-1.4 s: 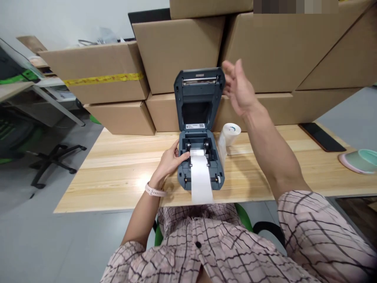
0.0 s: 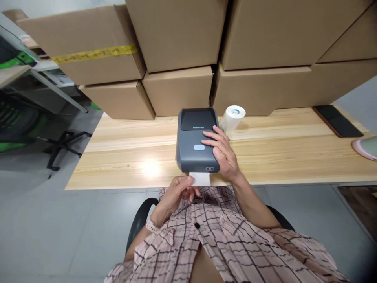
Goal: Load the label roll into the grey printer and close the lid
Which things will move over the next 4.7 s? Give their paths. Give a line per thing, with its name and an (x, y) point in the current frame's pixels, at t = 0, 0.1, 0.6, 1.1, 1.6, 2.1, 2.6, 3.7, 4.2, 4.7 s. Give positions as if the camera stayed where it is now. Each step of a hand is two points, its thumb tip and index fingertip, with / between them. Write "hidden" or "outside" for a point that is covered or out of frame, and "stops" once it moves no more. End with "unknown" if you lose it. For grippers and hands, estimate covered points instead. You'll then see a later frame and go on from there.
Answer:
grey label printer lid: (198, 140) (198, 140) (198, 140) (200, 121) (199, 76) stops
small narrow white label roll: (193, 138) (193, 138) (193, 138) (193, 138) (193, 138) (195, 135) (201, 135) (234, 134) stops
large wide white label roll: (233, 118) (233, 118) (233, 118) (233, 118) (233, 118) (233, 118) (233, 118) (231, 119) (219, 111) (196, 132)
left hand: (194, 177)/(195, 196) (198, 178)/(196, 191) (183, 171)/(184, 186) (167, 147)/(173, 134) (193, 136)/(185, 114) (184, 138)/(183, 126) (181, 140)/(184, 127) stops
right hand: (214, 148)/(201, 144) (213, 149)/(201, 144) (190, 177)/(185, 154) (228, 153)/(231, 125) (209, 93)/(232, 55) (196, 134)/(194, 136) (206, 146)/(190, 137) (235, 124)/(234, 107) (208, 123)/(202, 109) (192, 143)/(190, 129)

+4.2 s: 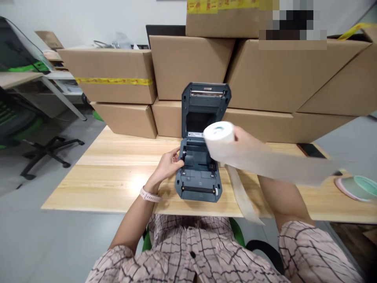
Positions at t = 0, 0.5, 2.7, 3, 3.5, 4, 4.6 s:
grey label printer lid: (204, 108) (204, 108) hidden (201, 166) stops
large wide white label roll: (220, 141) (197, 156) stops
left hand: (182, 163)/(186, 149) (181, 163)/(185, 149) (178, 145)/(183, 149) (172, 148)/(176, 142) (188, 172)/(177, 150) (184, 200)/(184, 216) (168, 188)/(173, 198)
right hand: (210, 151)/(205, 137) (192, 167)/(191, 152) unknown

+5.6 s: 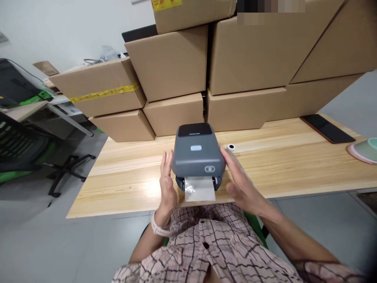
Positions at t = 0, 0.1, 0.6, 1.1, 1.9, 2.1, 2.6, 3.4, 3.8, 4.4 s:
grey label printer lid: (197, 149) (196, 131) (193, 103) stops
small narrow white label roll: (231, 149) (231, 149) (231, 149) (231, 149) (231, 149) (231, 149) (231, 149) (202, 148) (194, 157) (196, 158)
large wide white label roll: (196, 151) (196, 151) (196, 151) (196, 149) (230, 132) (244, 121) (223, 133) stops
left hand: (165, 174)/(171, 152) (168, 152)/(170, 137) (186, 157)/(182, 145) (182, 157)/(183, 145) (180, 157)/(179, 141) (181, 157)/(179, 142) (181, 158)/(179, 143) (181, 158)/(179, 143) (181, 158)/(179, 143) (184, 156)/(180, 144)
right hand: (226, 185)/(220, 147) (222, 161)/(220, 122) (206, 90)/(211, 67) (192, 155)/(186, 141) (231, 146)/(210, 112) (235, 128)/(232, 102) (220, 137)/(220, 119) (204, 153)/(202, 147) (196, 159)/(191, 157) (208, 211)/(193, 184)

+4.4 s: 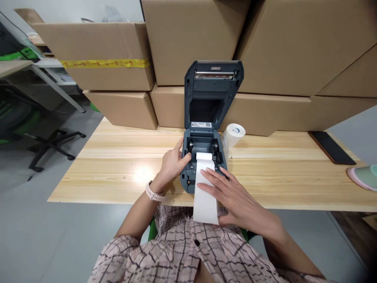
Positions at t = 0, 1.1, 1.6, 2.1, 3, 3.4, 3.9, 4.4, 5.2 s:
grey label printer lid: (211, 94) (211, 94) (211, 94) (208, 159) (208, 160) (208, 160) (213, 108) (210, 94) (210, 94)
left hand: (189, 153)/(185, 138) (188, 148)/(184, 138) (184, 141)/(186, 137) (189, 162)/(176, 139) (211, 208)/(203, 221) (177, 185)/(178, 205) (194, 153)/(186, 135) (197, 154)/(189, 135) (189, 157)/(187, 132)
right hand: (208, 216)/(197, 185) (209, 200)/(195, 191) (272, 55)/(230, 72) (227, 179)/(211, 165) (218, 186)/(205, 169) (220, 192)/(215, 168) (247, 118)/(265, 68) (215, 129)/(207, 122) (201, 160)/(189, 154)

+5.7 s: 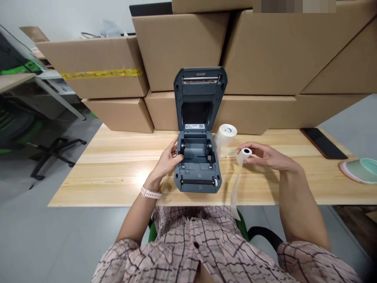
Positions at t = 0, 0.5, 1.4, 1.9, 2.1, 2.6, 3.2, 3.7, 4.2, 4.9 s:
grey label printer lid: (199, 97) (199, 97) (199, 97) (199, 97) (199, 97) (199, 97) (199, 97) (199, 97) (198, 125) (197, 159)
small narrow white label roll: (246, 155) (234, 153) stops
large wide white label roll: (226, 135) (226, 135) (195, 147) stops
left hand: (185, 156)/(181, 135) (185, 155)/(181, 135) (184, 156)/(182, 134) (182, 156)/(175, 135) (182, 156)/(177, 134) (182, 155)/(179, 133) (184, 164)/(184, 146) (199, 195)/(204, 177) (179, 203)/(187, 203) (184, 168)/(173, 149)
right hand: (244, 161)/(238, 151) (238, 146)/(237, 131) (194, 158)/(189, 145) (191, 163)/(189, 147) (190, 162)/(188, 148) (195, 197)/(185, 175) (200, 221)/(188, 182) (252, 103)/(240, 89) unknown

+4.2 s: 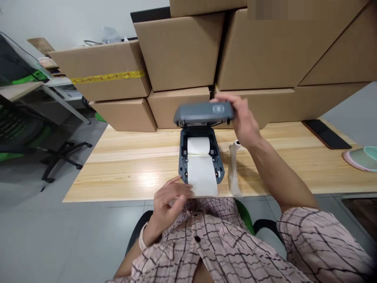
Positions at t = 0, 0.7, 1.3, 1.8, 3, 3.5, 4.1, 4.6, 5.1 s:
grey label printer lid: (200, 121) (200, 153) (199, 153) (199, 153) (201, 102) (200, 94) stops
large wide white label roll: (199, 145) (199, 145) (199, 145) (199, 145) (199, 145) (199, 145) (222, 129) (230, 124) (225, 130)
left hand: (184, 192)/(192, 193) (188, 161)/(177, 145) (194, 185)/(196, 198) (195, 185)/(193, 202) (180, 134)/(176, 122) (186, 151)/(186, 135) stops

